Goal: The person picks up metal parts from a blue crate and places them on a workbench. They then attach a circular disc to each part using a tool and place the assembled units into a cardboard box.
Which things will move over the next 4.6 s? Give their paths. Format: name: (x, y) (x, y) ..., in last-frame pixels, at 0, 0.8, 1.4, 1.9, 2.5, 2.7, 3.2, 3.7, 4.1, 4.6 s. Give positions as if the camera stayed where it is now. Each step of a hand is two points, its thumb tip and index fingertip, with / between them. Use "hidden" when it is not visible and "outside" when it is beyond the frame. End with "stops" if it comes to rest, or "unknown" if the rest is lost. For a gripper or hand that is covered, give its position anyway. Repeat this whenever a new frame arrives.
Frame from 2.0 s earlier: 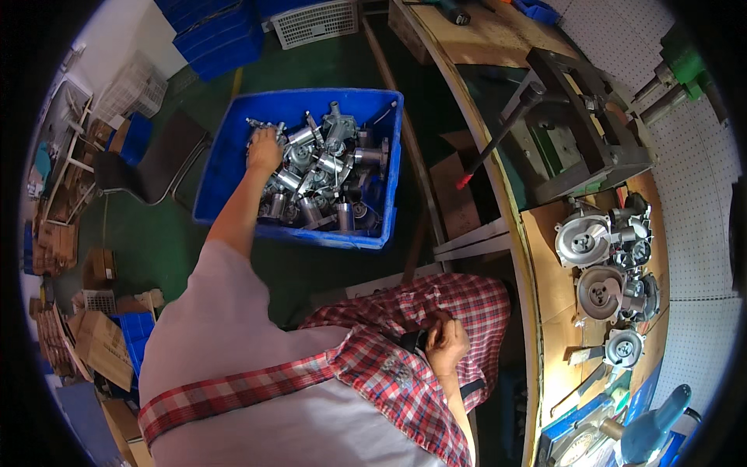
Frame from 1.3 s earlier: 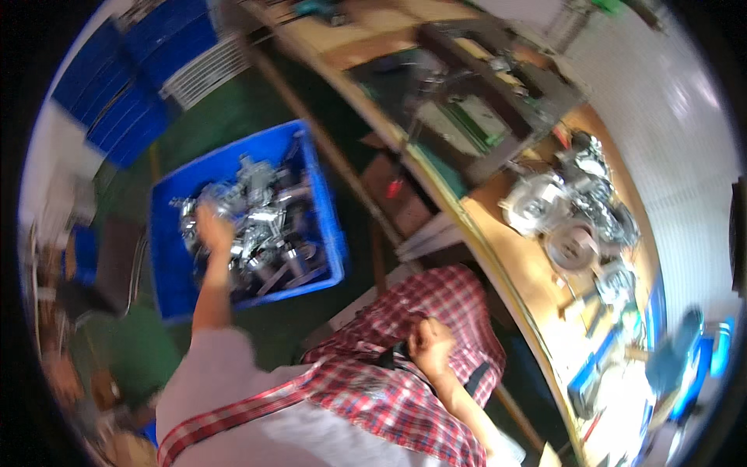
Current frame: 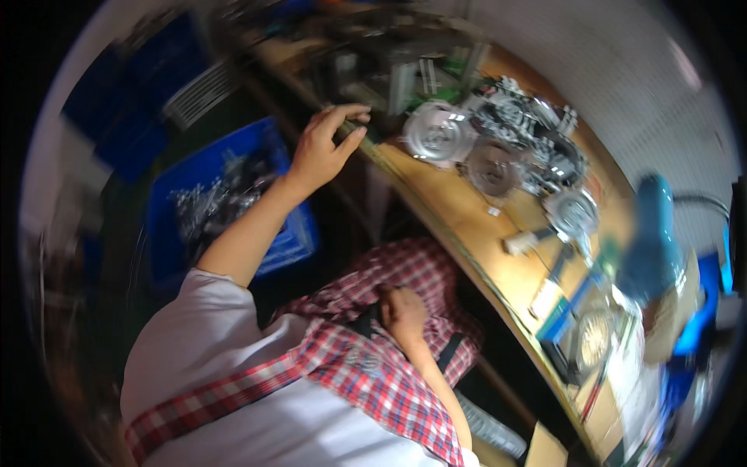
metal pump housing with motor and wire: hidden (181, 222) (174, 206) (287, 228) (449, 358) (419, 335) (427, 340) (424, 339) (477, 362) (497, 368)
white applicator brush: hidden hidden hidden (636, 339) (636, 339) hidden hidden hidden (636, 354) (534, 401)
left hand: (360, 130)/(361, 108) (188, 227)/(189, 224) (177, 214)/(173, 209) (270, 254)/(312, 244) (423, 369)/(450, 360) (402, 351)/(424, 341) (402, 351)/(423, 338) (404, 350)/(423, 334) (450, 381)/(481, 360) (484, 388)/(498, 369)
right hand: (384, 300)/(384, 291) (369, 291)/(369, 288) (369, 290)/(375, 290) (450, 348)/(461, 335) (618, 356)/(623, 352) (624, 325)/(627, 327) (622, 315)/(623, 319) (636, 303)/(637, 303) (639, 343)/(641, 336) (501, 432)/(519, 413)

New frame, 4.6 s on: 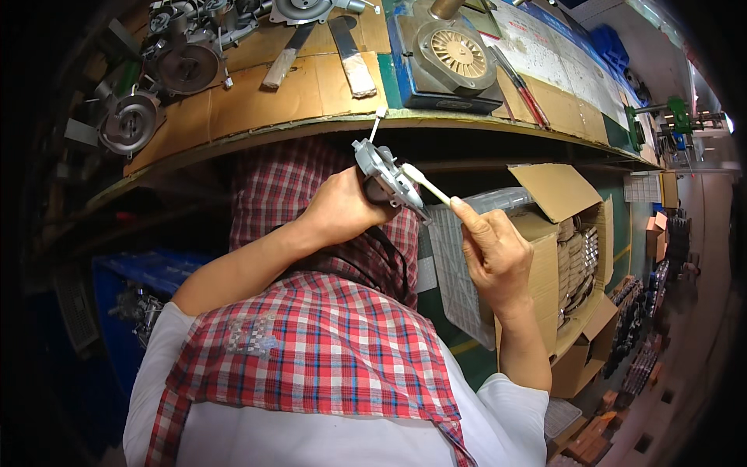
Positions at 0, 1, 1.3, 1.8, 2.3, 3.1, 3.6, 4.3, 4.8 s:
metal pump housing with motor and wire: (389, 179) (359, 205) (346, 200) (389, 163) (478, 129) (445, 64) (454, 69) (463, 60) (481, 52)
white applicator brush: (428, 187) (524, 54) hidden hidden hidden hidden hidden hidden hidden
left hand: (398, 209)/(394, 178) (363, 237)/(369, 205) (346, 225)/(357, 197) (380, 154)/(416, 167) (421, 197)/(401, 211) (403, 50)/(399, 43) (461, 57)/(431, 52) (486, 55)/(455, 31) (508, 54)/(480, 17)
right hand: (466, 230)/(455, 199) (525, 62)/(522, 47) (483, 32)/(482, 25) (449, 176)/(438, 152) (460, 152)/(487, 123) (468, 49)/(480, 37) (475, 60)/(485, 45) (643, 282)/(654, 254) (616, 287)/(647, 237)

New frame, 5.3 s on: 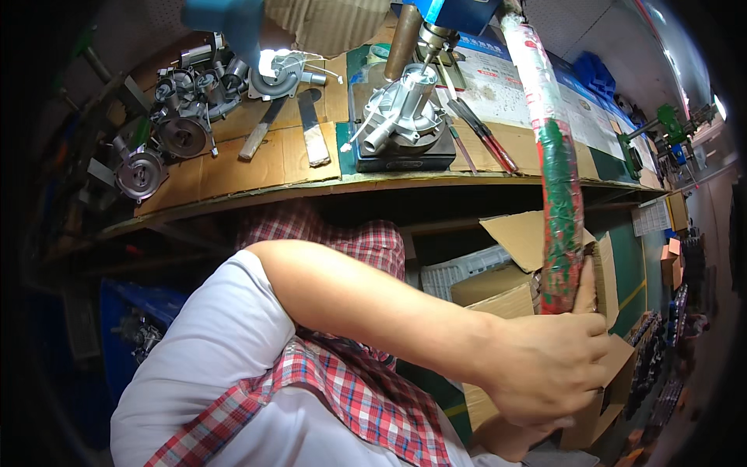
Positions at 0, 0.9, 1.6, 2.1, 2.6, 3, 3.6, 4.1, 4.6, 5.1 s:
metal pump housing with motor and wire: (405, 111) (405, 111) (405, 111) (405, 111) (405, 111) (405, 111) (405, 111) (405, 111) (406, 110) (364, 212)
tape-wrapped press lever: (554, 152) (534, 155) (565, 167) hidden hidden hidden hidden hidden (583, 4) (583, 4)
cardboard box of discs: (525, 292) (525, 292) (525, 292) (525, 292) (552, 321) (548, 320) (557, 327) (550, 318) stops
left hand: (564, 425)/(565, 383) (528, 399)/(535, 375) (524, 396)/(564, 387) (364, 229)/(385, 220) (415, 279)/(437, 285) (488, 266)/(514, 253) (459, 359)/(489, 340) (406, 285)/(426, 265) (340, 215)/(350, 203) (351, 217)/(388, 210)
right hand: (561, 343)/(608, 282) (555, 324)/(592, 273) (558, 335)/(603, 284) (661, 228)/(674, 198) (507, 353)/(544, 336) (530, 340)/(536, 350) (555, 382)/(550, 389) (591, 341)/(600, 331) (404, 99)/(433, 88) (374, 248)/(357, 235)

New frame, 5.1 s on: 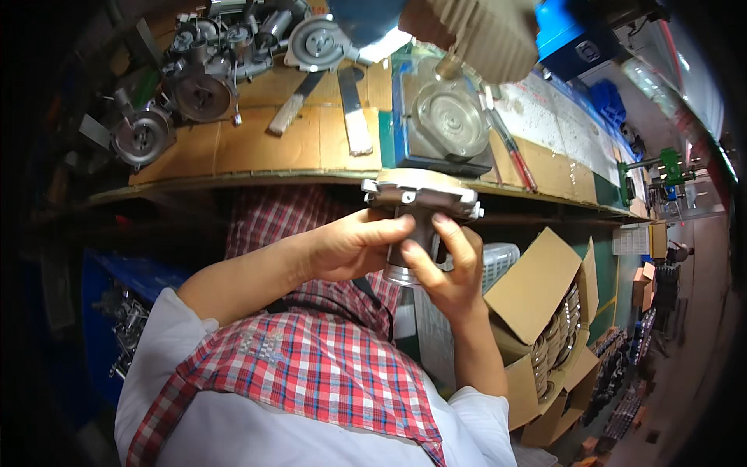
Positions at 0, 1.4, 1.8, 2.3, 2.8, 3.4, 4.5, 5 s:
metal pump housing with motor and wire: (418, 218) (372, 254) (372, 255) (306, 243) (252, 253) (261, 257) (267, 252) (295, 216)
beige impeller disc: (423, 180) (375, 231) (375, 231) (310, 217) (250, 230) (263, 237) (268, 234) (295, 188)
flat steel blade with white taped handle: (355, 111) (355, 111) (355, 111) (356, 112) (359, 132) (305, 257) (313, 256) (391, 131)
left hand: (410, 224)/(435, 217) (381, 263)/(383, 243) (382, 262)/(382, 243) (316, 248)/(319, 236) (258, 263)/(257, 242) (279, 273)/(281, 245) (284, 267)/(285, 237) (306, 223)/(309, 216)
right hand: (414, 251)/(411, 241) (356, 295)/(357, 287) (360, 294)/(359, 291) (358, 153)/(369, 128) (378, 161)/(387, 150) (341, 279)/(331, 259) (337, 282)/(326, 260) (390, 161)/(394, 136)

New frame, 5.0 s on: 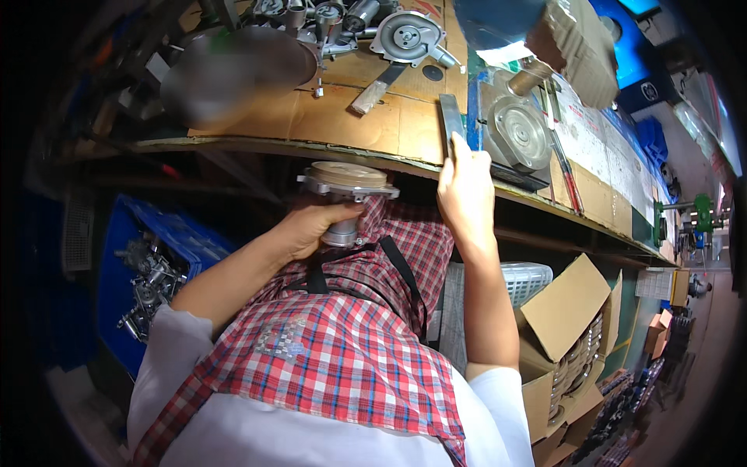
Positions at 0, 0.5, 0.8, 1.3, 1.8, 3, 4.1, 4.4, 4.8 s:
metal pump housing with motor and wire: (344, 202) (411, 239) (394, 247) (390, 246) (389, 247) hidden (607, 127) stops
beige impeller disc: (348, 174) (415, 213) (398, 225) (392, 223) (391, 222) hidden hidden hidden hidden
flat steel blade with white taped handle: (453, 131) (485, 120) stops
left hand: (355, 210)/(358, 204) (420, 247)/(423, 234) (403, 258)/(407, 246) (402, 256)/(405, 245) (395, 255)/(406, 243) (410, 134)/(411, 104) (381, 122)/(394, 113) (263, 100)/(265, 90) (170, 93)/(148, 70)
right hand: (450, 160)/(456, 136) (390, 281)/(382, 287) (380, 288)/(373, 288) (371, 292)/(379, 286) (389, 289)/(400, 277) (614, 166)/(626, 168) (572, 351)/(580, 357) (572, 362)/(577, 366) (620, 279)/(632, 268)

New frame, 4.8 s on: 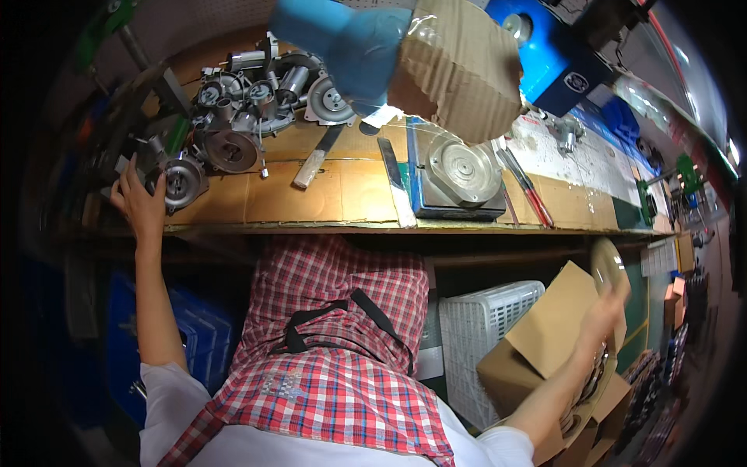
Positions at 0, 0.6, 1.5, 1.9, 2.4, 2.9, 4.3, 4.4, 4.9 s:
metal pump housing with motor and wire: (177, 182) (177, 250) (378, 288) (395, 272) (395, 272) (389, 273) (371, 285) (367, 279) (397, 257)
beige impeller disc: (608, 269) (467, 165) stops
white applicator brush: hidden hidden (506, 134) (507, 145) (428, 286) (425, 292) (521, 116) hidden hidden
left hand: (158, 175)/(135, 155) (158, 243)/(159, 225) (378, 309)/(392, 295) (407, 310)/(410, 284) (403, 293)/(403, 275) (396, 295)/(392, 274) (384, 315)/(386, 287) (378, 313)/(381, 285) (395, 248)/(426, 247)
right hand: (608, 281)/(619, 266) (397, 251)/(409, 209) (513, 142)/(517, 148) (520, 130)/(533, 131) (458, 313)/(448, 288) (446, 305)/(434, 293) (514, 136)/(517, 129) (508, 125)/(510, 118) (464, 263)/(463, 256)

